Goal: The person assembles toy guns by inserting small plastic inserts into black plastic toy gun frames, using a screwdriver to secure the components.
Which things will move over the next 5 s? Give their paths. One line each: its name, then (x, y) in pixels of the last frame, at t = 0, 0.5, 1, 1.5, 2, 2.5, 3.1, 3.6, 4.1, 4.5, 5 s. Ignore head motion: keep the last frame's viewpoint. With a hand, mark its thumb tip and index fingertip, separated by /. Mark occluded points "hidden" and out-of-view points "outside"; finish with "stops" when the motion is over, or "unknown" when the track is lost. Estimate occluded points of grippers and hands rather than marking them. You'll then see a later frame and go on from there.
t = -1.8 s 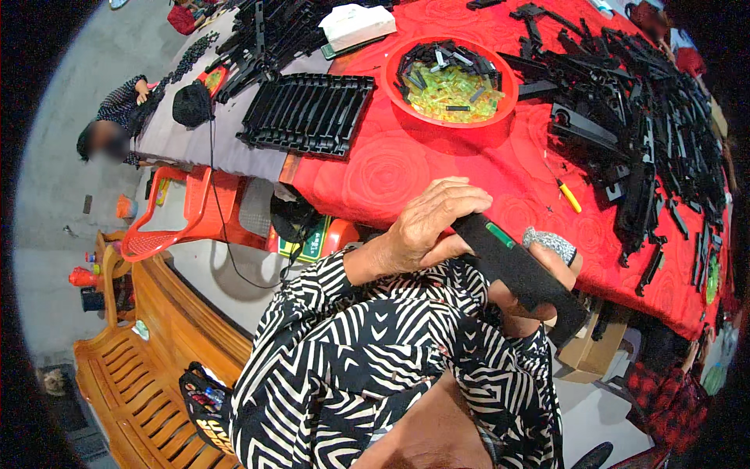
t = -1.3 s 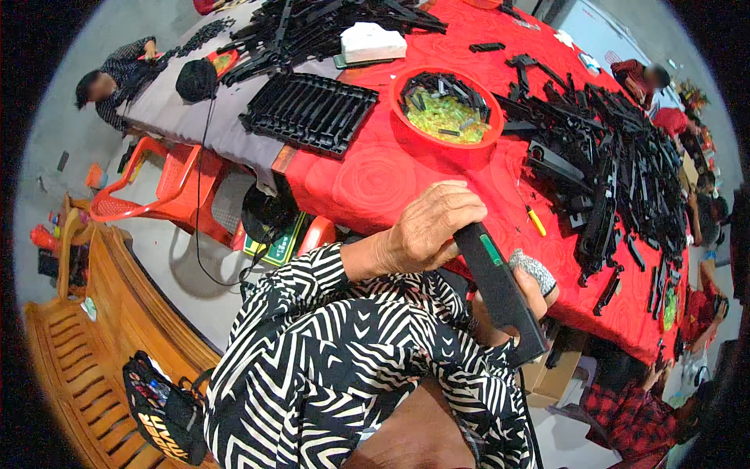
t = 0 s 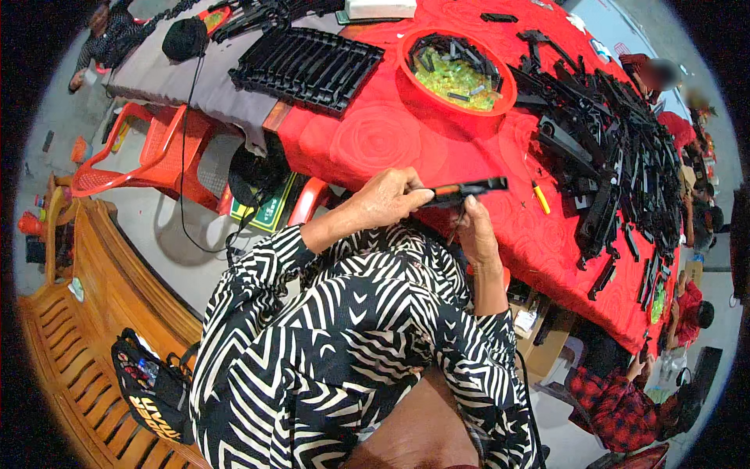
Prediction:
black plastic toy gun frame: (457, 192) (427, 208) (423, 209) (421, 204) (440, 165) (438, 170) (433, 176) (441, 178) (442, 174) (435, 169) (435, 169)
screwdriver with gray wrapped handle: (457, 223) (458, 193) (438, 197) (430, 195) (513, 177) (510, 195) (504, 190) (507, 173) (511, 153) (514, 136) (474, 202)
small black plastic insert strip: (459, 98) (459, 98) (459, 98) (459, 98) (459, 98) (459, 98) (459, 98) (459, 98) (453, 107) (449, 135) (441, 180)
left hand: (430, 196)/(420, 196) (414, 217)/(410, 221) (417, 212)/(408, 227) (419, 207)/(408, 223) (421, 164)/(414, 161) (415, 181)/(413, 151) (407, 192)/(407, 153) (410, 181)/(414, 159) (416, 178)/(415, 155) (411, 128)/(406, 143) (425, 183)/(420, 194)
right hand: (467, 199)/(455, 190) (474, 173)/(468, 160) (452, 181)/(443, 172) (444, 182)/(433, 175) (524, 176)/(530, 155) (515, 196)/(525, 178) (515, 190)/(520, 174) (496, 116)/(496, 108) (465, 114)/(467, 109) (461, 132)/(462, 123) (449, 194)/(457, 191)

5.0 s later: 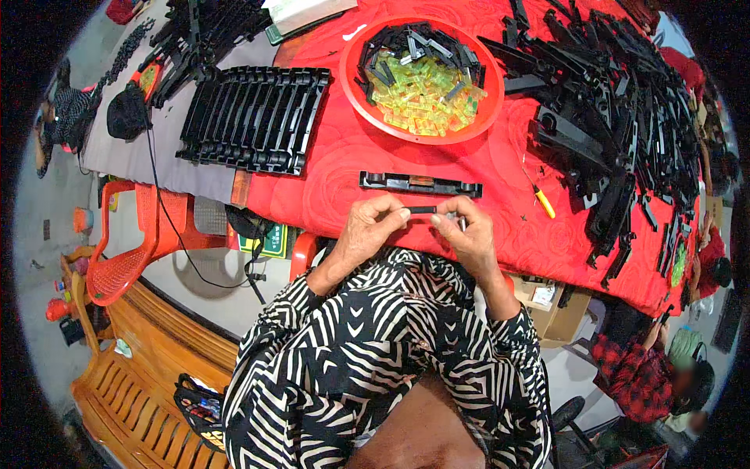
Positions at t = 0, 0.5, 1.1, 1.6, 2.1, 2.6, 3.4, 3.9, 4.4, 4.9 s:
screwdriver with gray wrapped handle: (462, 222) (461, 224) (461, 190) (466, 187) (456, 181) hidden hidden (487, 219) (481, 200) (474, 180)
small black plastic insert strip: (421, 210) (424, 218) (417, 184) (420, 184) (417, 183) (421, 179) (427, 178) (429, 178) hidden hidden
left hand: (406, 212)/(404, 223) (412, 224)/(407, 227) (398, 191)/(393, 180) (403, 195)/(397, 184) (403, 195)/(399, 182) (409, 175)/(400, 167) (412, 179)/(392, 177) (413, 180)/(394, 177) (422, 183)/(409, 179) (427, 182)/(410, 177)
right hand: (434, 217)/(443, 211) (436, 223)/(443, 224) (441, 184)/(447, 189) (444, 187)/(451, 192) (438, 183)/(448, 186) (439, 179)/(451, 182) (435, 192)/(440, 185) (437, 201)/(440, 186) (433, 201)/(431, 182) (493, 168)/(486, 150)

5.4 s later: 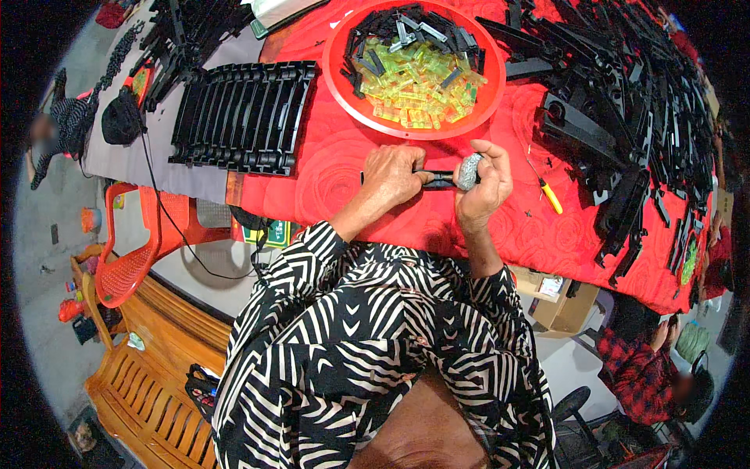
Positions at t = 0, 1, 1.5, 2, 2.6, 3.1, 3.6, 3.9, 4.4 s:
screwdriver with gray wrapped handle: (466, 172) (476, 171) (467, 170) (462, 164) (460, 162) (467, 157) (461, 157) (447, 164) (442, 165)
right hand: (483, 161)/(478, 142) (493, 158)/(484, 142) (485, 157)/(473, 142) (479, 151)/(466, 138) (475, 150)/(462, 138) (483, 143)/(471, 132) (477, 143)/(464, 132) (462, 150)/(445, 139) (454, 149)/(438, 140)

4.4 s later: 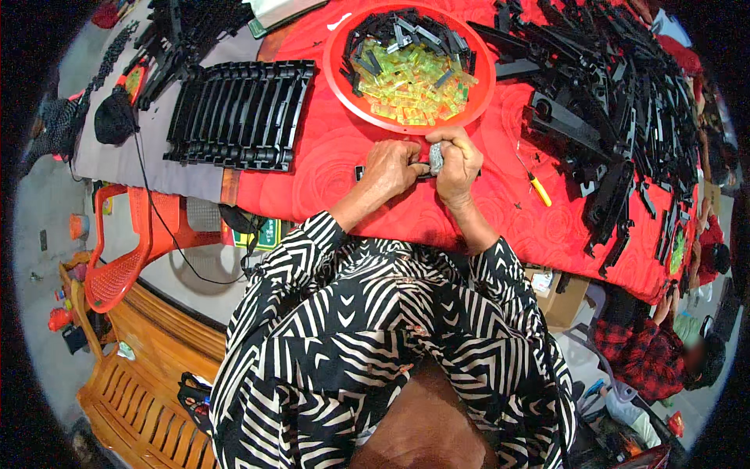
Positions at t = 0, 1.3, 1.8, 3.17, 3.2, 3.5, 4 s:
black plastic toy gun frame: (421, 172) (427, 175) (350, 158) (398, 171) stops
screwdriver with gray wrapped handle: (436, 159) (489, 192) (391, 225) (482, 166) (484, 172) (448, 169) (435, 174)
left hand: (426, 169)/(407, 165) (413, 182)/(399, 178) (344, 162)/(346, 163) (397, 187)/(397, 164) (399, 189)/(399, 166) (405, 189)/(402, 169) (401, 184)/(399, 173)
right hand: (447, 144)/(432, 136) (501, 172)/(492, 167) (367, 230)/(381, 196) (509, 152)/(491, 140) (509, 152)/(489, 141) (477, 148)/(447, 139) (453, 157)/(431, 147)

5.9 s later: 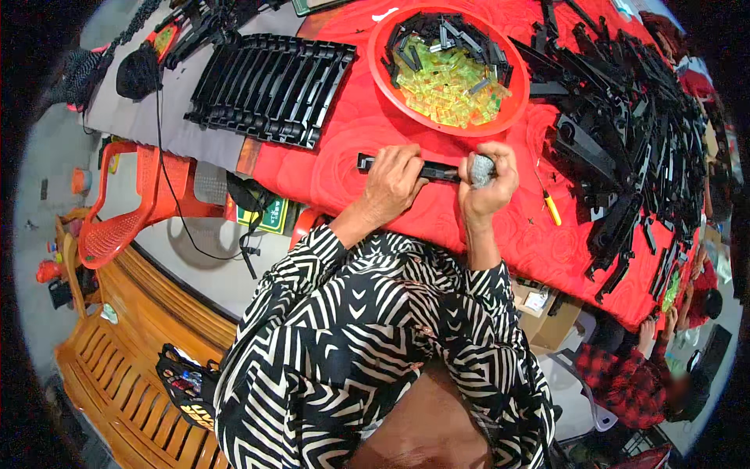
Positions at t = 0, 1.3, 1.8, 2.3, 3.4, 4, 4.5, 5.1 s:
black plastic toy gun frame: (423, 169) (425, 175) (426, 172) (418, 161) (425, 178) stops
screwdriver with gray wrapped handle: (479, 170) (454, 198) (456, 199) (507, 209) (494, 210) (449, 202) (449, 214) (467, 209)
left hand: (423, 181)/(420, 168) (413, 173)/(402, 170) (403, 163)/(394, 164) (402, 188)/(400, 186) (412, 173)/(407, 169) (413, 198)/(407, 183) (412, 198)/(419, 182) (415, 196)/(425, 181)
right hand: (503, 156)/(484, 150) (444, 187)/(439, 180) (446, 186)/(453, 172) (451, 180)/(463, 166) (499, 201)/(496, 191) (445, 194)/(441, 178) (447, 190)/(437, 182) (471, 184)/(460, 174)

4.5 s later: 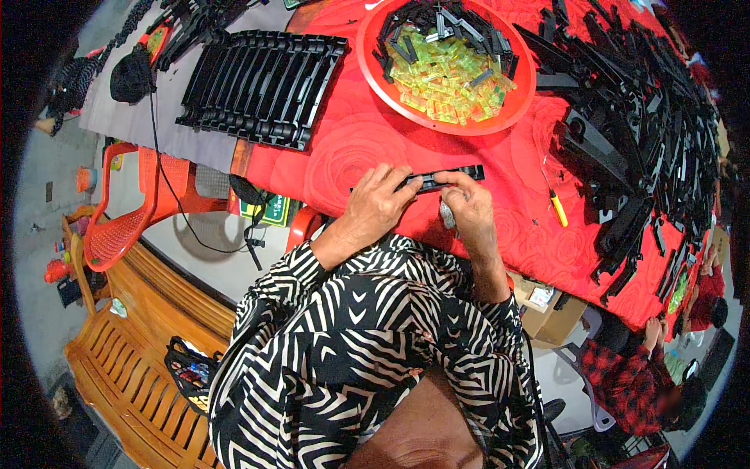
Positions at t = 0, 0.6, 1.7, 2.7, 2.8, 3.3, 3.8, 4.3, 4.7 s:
screwdriver with gray wrapped handle: (448, 213) (467, 209) (456, 178) (449, 177) (456, 171) (461, 166) (451, 165) (470, 160) (458, 161)
right hand: (445, 189)/(435, 180) (471, 183)/(459, 172) (478, 162)/(462, 149) (471, 160)/(454, 153) (476, 153)/(456, 149) (481, 148)/(463, 144) (471, 146)/(449, 145) (496, 142)/(478, 137) (481, 142)/(463, 140)

